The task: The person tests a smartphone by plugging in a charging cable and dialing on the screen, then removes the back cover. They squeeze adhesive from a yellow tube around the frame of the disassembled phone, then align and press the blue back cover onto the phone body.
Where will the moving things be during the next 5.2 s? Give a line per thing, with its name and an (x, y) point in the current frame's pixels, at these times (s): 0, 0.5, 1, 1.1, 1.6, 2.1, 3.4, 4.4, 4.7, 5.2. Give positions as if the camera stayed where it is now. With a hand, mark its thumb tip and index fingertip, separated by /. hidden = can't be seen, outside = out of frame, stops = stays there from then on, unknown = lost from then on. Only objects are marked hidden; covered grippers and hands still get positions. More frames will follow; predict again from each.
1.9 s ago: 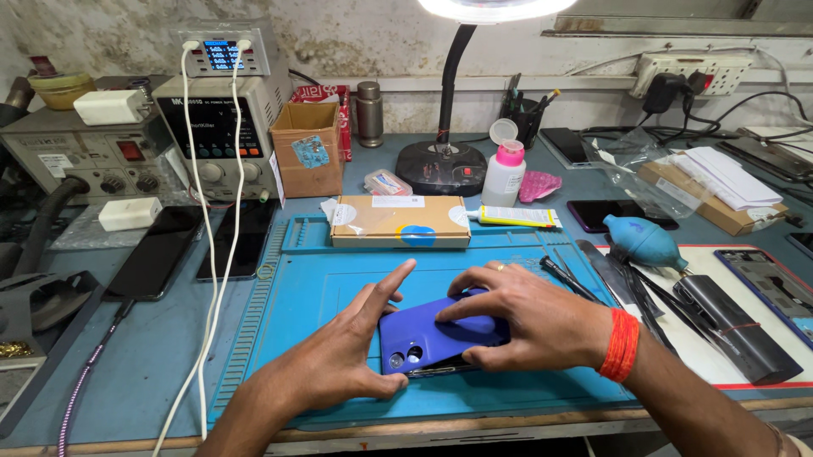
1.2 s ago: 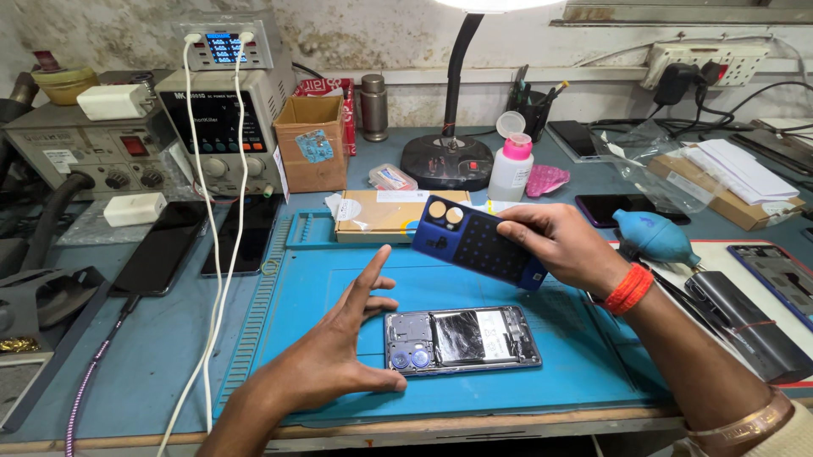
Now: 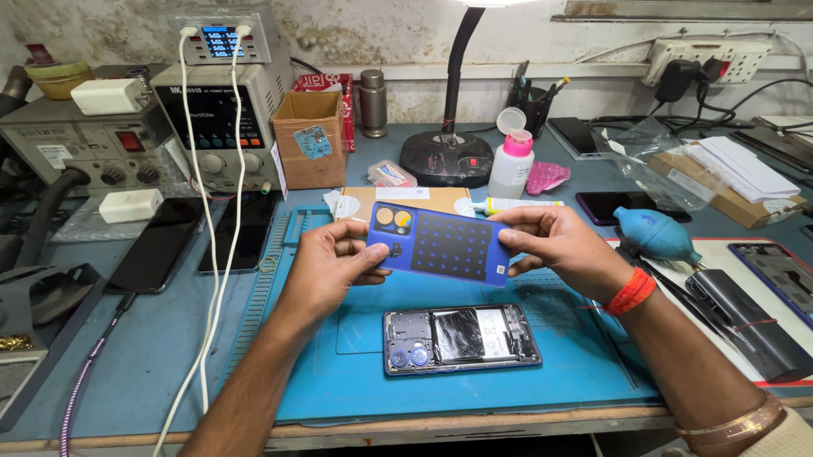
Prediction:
blue phone back cover: (438, 245) (441, 261) (441, 268) (443, 268) (452, 279) (446, 269) stops
yellow adhesive tube: (523, 206) (523, 206) (523, 206) (523, 206) (523, 210) (539, 208) (517, 252) (494, 306) (470, 329) (465, 333)
small white tube cap: (479, 206) (479, 206) (479, 206) (479, 206) (479, 205) (466, 225) (430, 273) (358, 311) (365, 315) (367, 314)
left hand: (383, 249)/(383, 235) (391, 269)/(381, 254) (397, 289)/(380, 251) (398, 293)/(381, 259) (410, 286)/(380, 272) (420, 286)/(406, 251) (449, 264)/(439, 266) (374, 313)/(362, 311) (382, 315)/(368, 316) (385, 317)/(370, 316)
right hand: (506, 234)/(486, 229) (489, 245)/(476, 246) (562, 228)/(554, 210) (577, 219)/(573, 201) (541, 223)/(533, 199) (571, 201)/(561, 176) (544, 246)/(522, 240) (515, 304)/(502, 287) (489, 330)/(479, 307) (486, 335)/(479, 307)

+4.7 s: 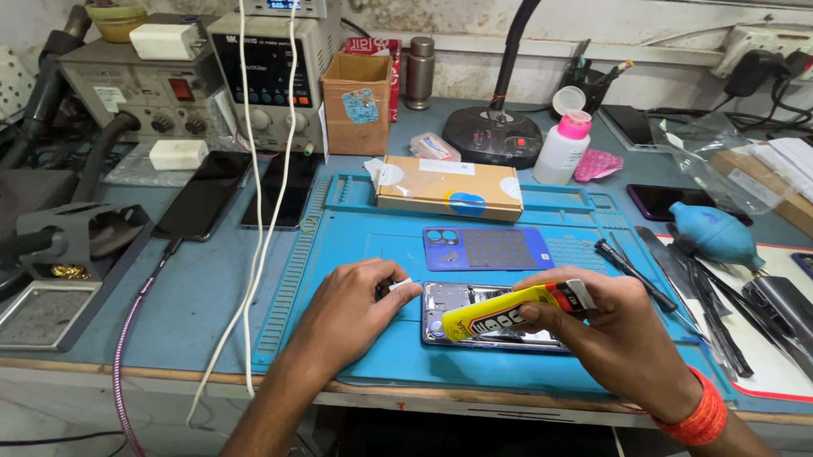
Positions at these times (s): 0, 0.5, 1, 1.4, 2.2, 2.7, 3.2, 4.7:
yellow adhesive tube: (514, 310) (513, 314) (515, 312) (514, 312) (522, 314) (529, 314) (530, 316) (504, 304)
right hand: (527, 314)/(518, 291) (523, 319)/(518, 291) (527, 315)/(524, 288) (525, 315)/(518, 289) (530, 318)/(526, 290) (537, 316)/(536, 290) (539, 317)/(534, 292) (514, 308)/(511, 282)

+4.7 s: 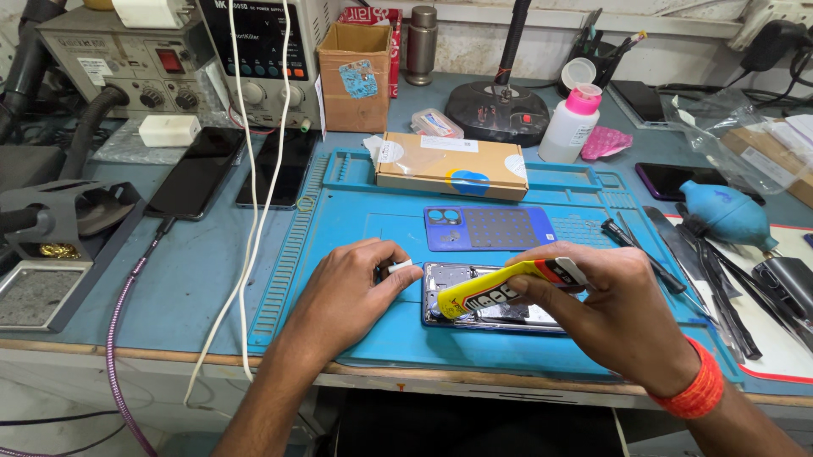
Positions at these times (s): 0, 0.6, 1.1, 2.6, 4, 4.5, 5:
yellow adhesive tube: (508, 286) (508, 276) (508, 270) (513, 294) (542, 300) (546, 301) (551, 302)
right hand: (518, 290)/(515, 264) (515, 281)/(512, 258) (512, 274)/(510, 254) (521, 297)/(517, 271) (552, 305)/(545, 276) (557, 305)/(551, 278) (560, 306)/(554, 278)

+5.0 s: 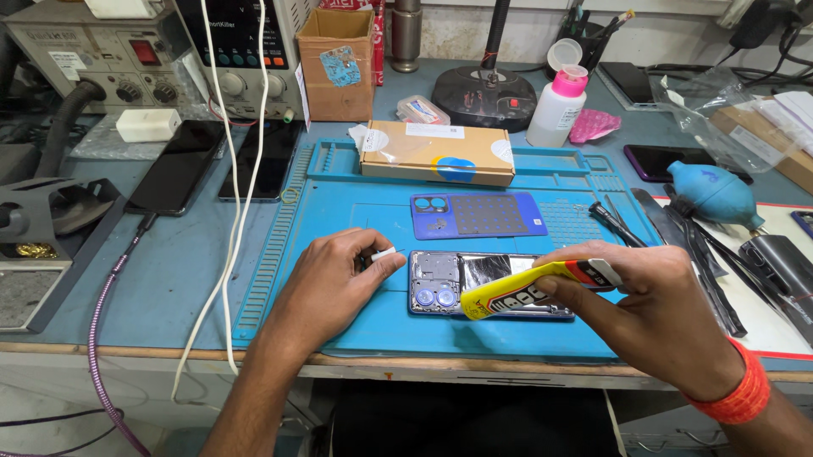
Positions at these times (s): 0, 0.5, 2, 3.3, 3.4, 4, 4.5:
yellow adhesive tube: (539, 287) (544, 287) (560, 286) (575, 287) (575, 287) (581, 289) (586, 290)
right hand: (547, 290)/(542, 262) (555, 292)/(548, 265) (570, 289)/(564, 263) (584, 290)/(579, 263) (587, 292)/(583, 264) stops

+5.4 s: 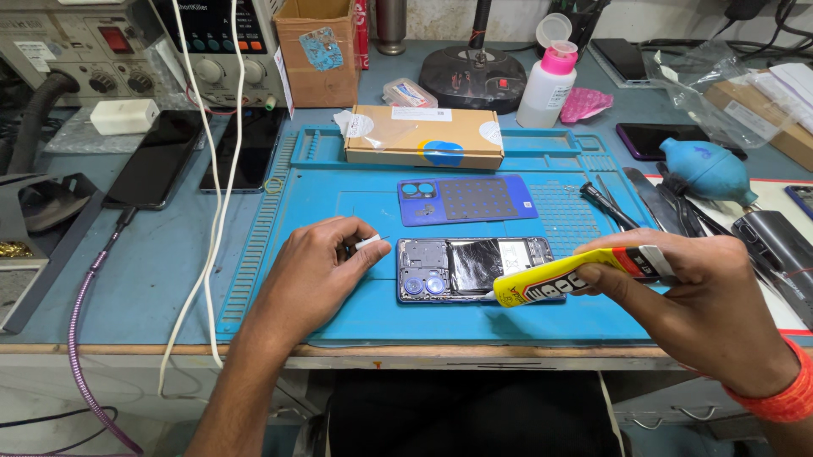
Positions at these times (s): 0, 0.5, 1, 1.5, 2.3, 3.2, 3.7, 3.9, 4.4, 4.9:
yellow adhesive tube: (581, 274) (587, 273) (593, 273) (602, 274) (610, 274) (619, 273) (623, 274) (626, 274) (630, 274) (639, 273)
right hand: (591, 279)/(588, 249) (596, 276)/(592, 247) (605, 277)/(597, 249) (611, 278)/(607, 252) (618, 277)/(613, 249) (624, 275)/(623, 250) (633, 277)/(631, 253) (635, 277)/(631, 253) (643, 278)/(638, 252) (650, 278)/(645, 253)

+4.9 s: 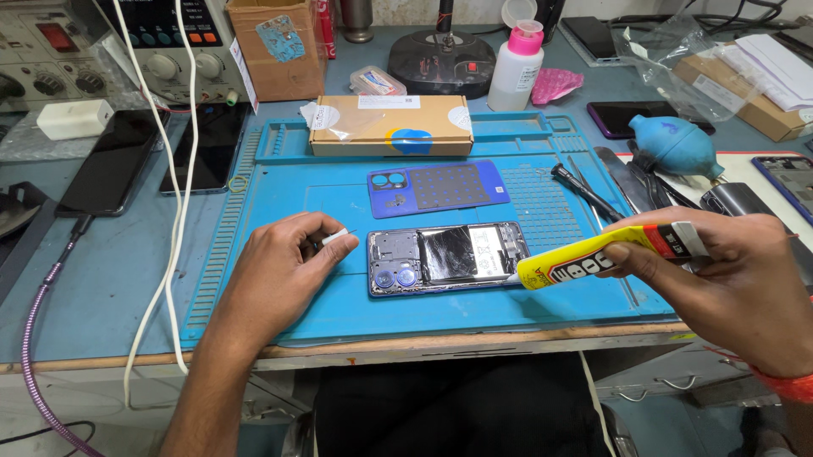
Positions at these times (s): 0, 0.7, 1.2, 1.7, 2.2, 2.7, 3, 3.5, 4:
yellow adhesive tube: (610, 254) (617, 251) (626, 253) (634, 254) (641, 254) (645, 251) stops
small white tube cap: (334, 236) (334, 236) (335, 236) (333, 237) (334, 237) (330, 234) (313, 227) hidden hidden
left hand: (355, 242)/(340, 241) (354, 242)/(341, 241) (354, 242)/(340, 239) (353, 243)/(340, 241) (353, 243)/(340, 241) (346, 241)/(335, 234) (328, 237)/(321, 220) (376, 271)/(354, 195) (389, 331)/(381, 196)
right hand: (620, 258)/(615, 233) (628, 252)/(621, 232) (634, 252)/(629, 226) (639, 255)/(633, 233) (650, 250)/(640, 231) (658, 251)/(648, 230) (651, 247)/(643, 224) (662, 246)/(654, 227) (660, 249)/(653, 228)

